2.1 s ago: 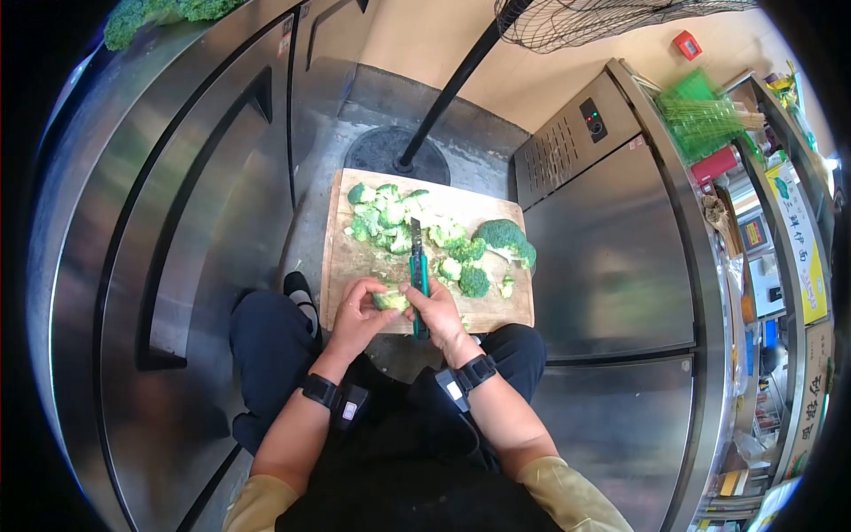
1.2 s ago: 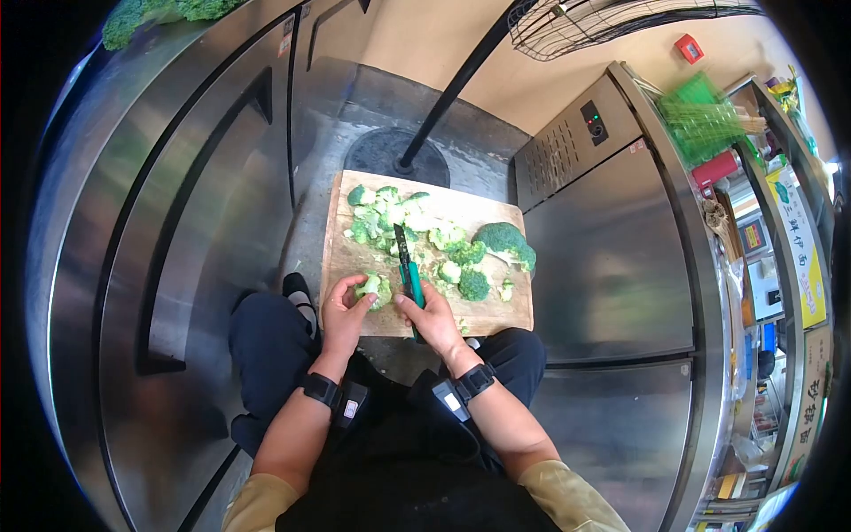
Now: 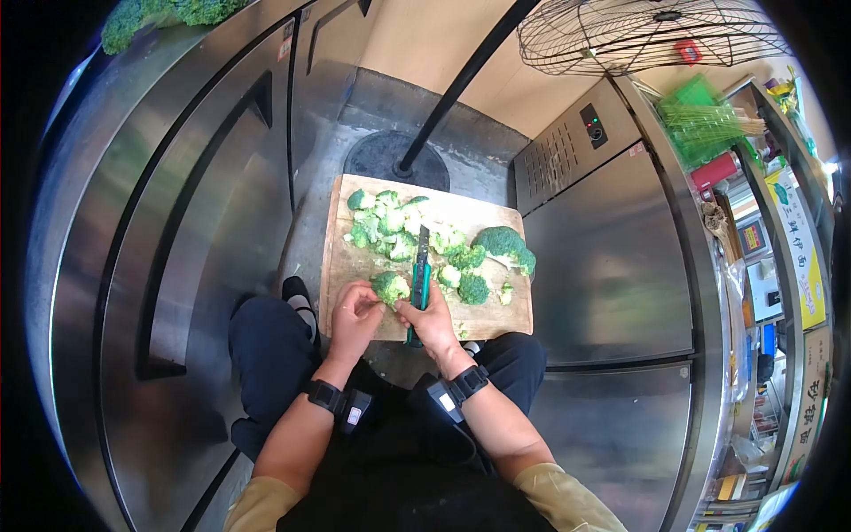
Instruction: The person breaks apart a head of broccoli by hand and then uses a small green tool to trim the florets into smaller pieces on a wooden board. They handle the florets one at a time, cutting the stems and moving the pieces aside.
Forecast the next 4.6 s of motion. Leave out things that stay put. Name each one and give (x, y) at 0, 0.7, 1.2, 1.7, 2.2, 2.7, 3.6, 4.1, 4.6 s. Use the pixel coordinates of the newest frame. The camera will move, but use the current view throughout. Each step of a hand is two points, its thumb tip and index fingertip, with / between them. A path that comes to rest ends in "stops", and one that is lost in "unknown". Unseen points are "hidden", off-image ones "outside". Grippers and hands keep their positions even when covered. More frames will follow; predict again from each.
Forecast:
green utility knife: (420, 279) (417, 279) (401, 318) (395, 318) (401, 324) (416, 293) (406, 314) (410, 310) (411, 308)
medium broccoli floret: (390, 287) (373, 280) (369, 291) (374, 289) (377, 288) (392, 303) (381, 289) stops
left hand: (379, 304)/(372, 297) (363, 288)/(356, 281) (379, 304)/(360, 287) (379, 302)/(362, 289) (379, 300)/(363, 285) (379, 306)/(378, 291) (370, 301)/(369, 284) (373, 299)/(371, 282) (373, 296)/(372, 278)
right hand: (395, 302)/(408, 286) (405, 299)/(411, 292) (403, 335)/(412, 329) (396, 338)/(409, 332) (402, 342)/(415, 337) (401, 315)/(412, 298) (409, 330)/(421, 323) (413, 327)/(425, 320) (415, 325)/(429, 318)

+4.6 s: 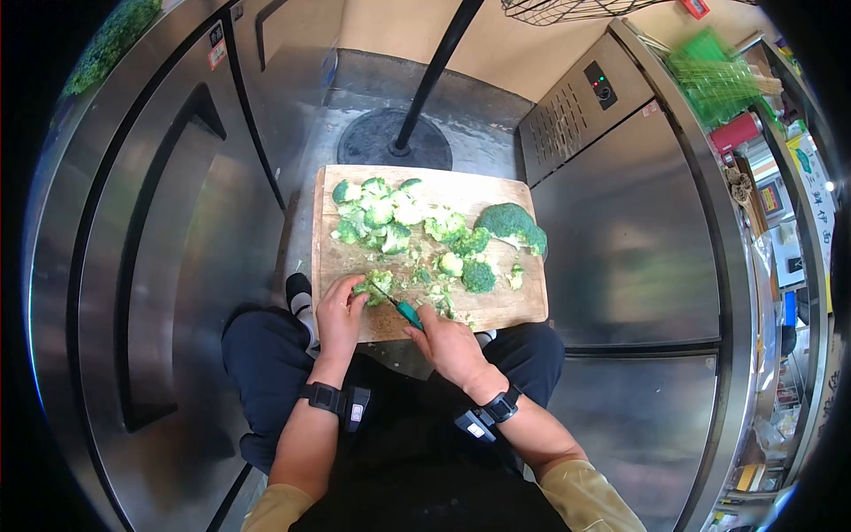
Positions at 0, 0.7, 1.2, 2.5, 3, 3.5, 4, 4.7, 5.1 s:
green utility knife: (404, 310) (403, 311) (402, 306) (436, 286) (493, 283) (486, 283) (475, 283) (519, 265) (512, 268)
medium broccoli floret: (375, 286) (375, 285) (374, 282) (407, 316) (450, 299) (477, 314) (468, 307) (459, 274) (454, 256)
left hand: (365, 298)/(361, 279) (366, 296)/(357, 281) (365, 293)/(355, 280) (373, 313)/(382, 311) (418, 298)/(418, 284) (442, 305)/(438, 291) (442, 305)/(436, 305) (433, 258)/(443, 251) (400, 282)/(390, 266)
right hand: (410, 329)/(425, 320) (409, 330)/(424, 321) (404, 323)/(420, 315) (420, 317)/(418, 295) (479, 296)/(478, 273) (474, 298)/(471, 288) (463, 295)/(461, 290) (506, 273)/(506, 266) (500, 274)/(500, 267)

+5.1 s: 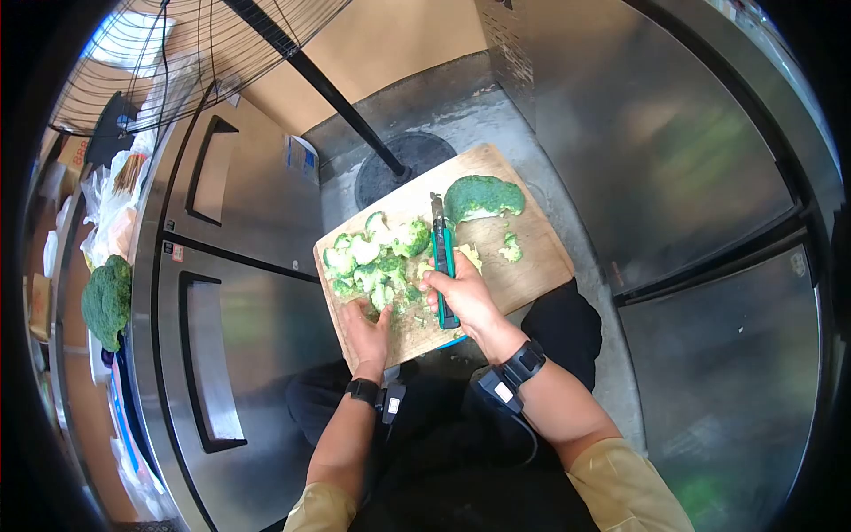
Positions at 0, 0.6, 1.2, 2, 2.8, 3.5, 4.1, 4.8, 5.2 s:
green utility knife: (443, 258) (407, 285) (399, 298) (403, 301) (397, 310) (405, 304) (413, 297) (404, 344) (407, 359)
pale cut broccoli floret: (370, 311) (374, 321) (379, 319) (386, 333) (389, 332) (396, 342) (383, 339) stops
left hand: (385, 310)/(365, 303) (363, 333)/(374, 323) (380, 336)/(376, 318) (382, 342)/(381, 328) (385, 341)/(385, 330) (394, 353)/(391, 334) (389, 349)/(372, 327) (377, 343)/(368, 334) (377, 345)/(367, 334)
right hand: (425, 274)/(431, 264) (392, 311)/(398, 298) (389, 334)/(388, 306) (397, 333)/(399, 313) (389, 339)/(388, 316) (399, 335)/(398, 314) (402, 325)/(405, 307) (409, 357)/(416, 342) (412, 372)/(422, 358)

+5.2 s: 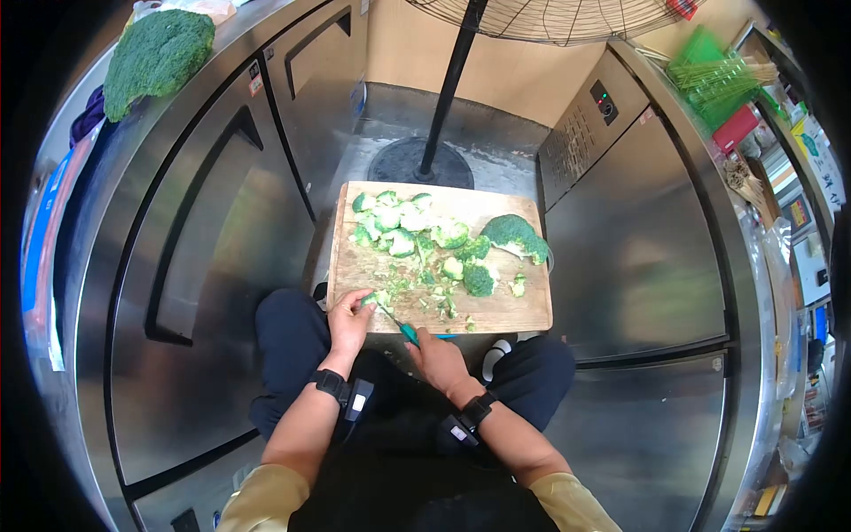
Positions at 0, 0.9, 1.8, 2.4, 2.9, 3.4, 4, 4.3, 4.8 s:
green utility knife: (408, 332) (416, 331) (429, 277) (411, 281) (383, 297) (447, 310) (524, 307) (572, 309) (549, 280)
pale cut broccoli floret: (378, 301) (369, 291) (369, 295) (379, 295) (373, 306) (367, 315) (388, 311) (497, 291) (507, 289)
left hand: (373, 307)/(369, 292) (356, 299)/(355, 286) (357, 298)/(365, 277) (372, 304)/(369, 287) (376, 301)/(381, 295) (376, 312)/(377, 306) (401, 303)/(399, 302) (506, 294)/(507, 285) (533, 278)/(540, 263)
right hand: (409, 346)/(422, 337) (408, 351)/(416, 343) (412, 293)/(416, 290) (389, 301)/(398, 295) (371, 322)/(372, 306) (433, 329)/(434, 320) (502, 314)/(508, 310) (553, 305)/(560, 304) (534, 282)/(534, 277)

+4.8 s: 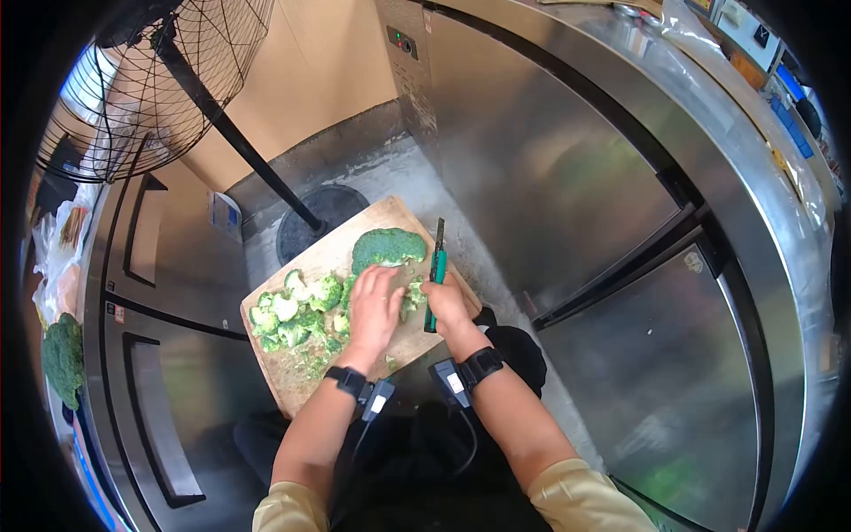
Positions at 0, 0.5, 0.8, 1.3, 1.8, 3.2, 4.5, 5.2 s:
green utility knife: (437, 270) (445, 274) (431, 265) (379, 292) (346, 331) (345, 334) (390, 272) (392, 274)
small broccoli floret: (342, 322) (342, 322) (344, 325) (329, 351) (339, 364) (345, 374) hidden hidden
left hand: (400, 293)/(396, 273) (330, 365)/(330, 358) (345, 340)/(334, 316) (314, 362)/(317, 353) (314, 366)/(334, 360) (343, 381)/(329, 367) (309, 283)/(314, 271) (303, 303)/(298, 287)
right hand: (421, 284)/(421, 278) (426, 283)/(431, 275) (410, 280)/(419, 272) (365, 313)/(369, 304) (340, 353)/(343, 351) (340, 358)/(343, 353) (370, 289)/(376, 289) (371, 289)/(378, 286)

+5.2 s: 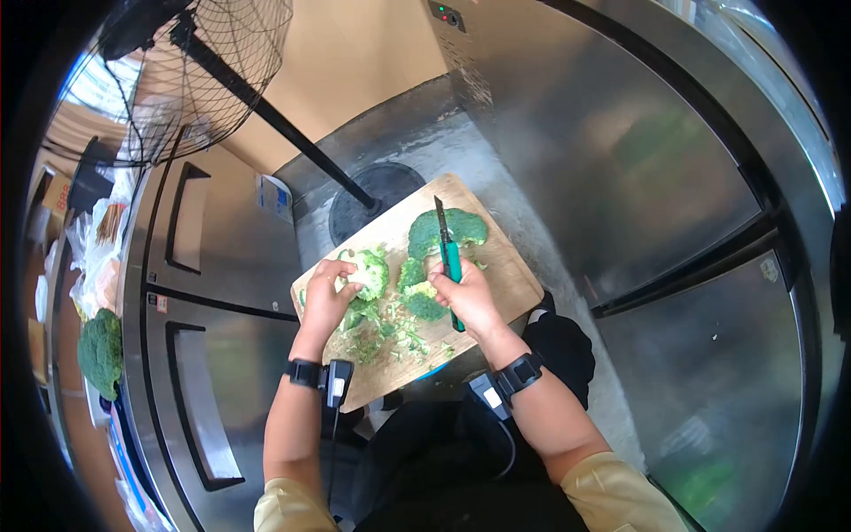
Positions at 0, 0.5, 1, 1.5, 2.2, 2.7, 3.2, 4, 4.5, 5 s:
green utility knife: (451, 259) (393, 349) (377, 374) (390, 389) (401, 385) (388, 384) (368, 395) (363, 393) (367, 387) (381, 363)
large pale broccoli floret: (364, 274) (316, 382) (328, 377) (338, 371) (340, 370) (345, 377) (345, 372) (343, 371) stops
left hand: (355, 288)/(350, 272) (310, 388)/(303, 384) (328, 386)/(311, 378) (338, 386)/(324, 378) (344, 384)/(324, 371) (345, 393)/(330, 378) (349, 389)/(333, 372) (343, 388)/(327, 369) stops
right hand: (428, 276)/(435, 272) (396, 368)/(397, 364) (374, 389)/(383, 379) (394, 400)/(393, 383) (404, 399)/(403, 379) (392, 400)/(394, 386) (376, 408)/(379, 394) (370, 405)/(376, 393) (373, 399)/(381, 389) (381, 376)/(395, 367)

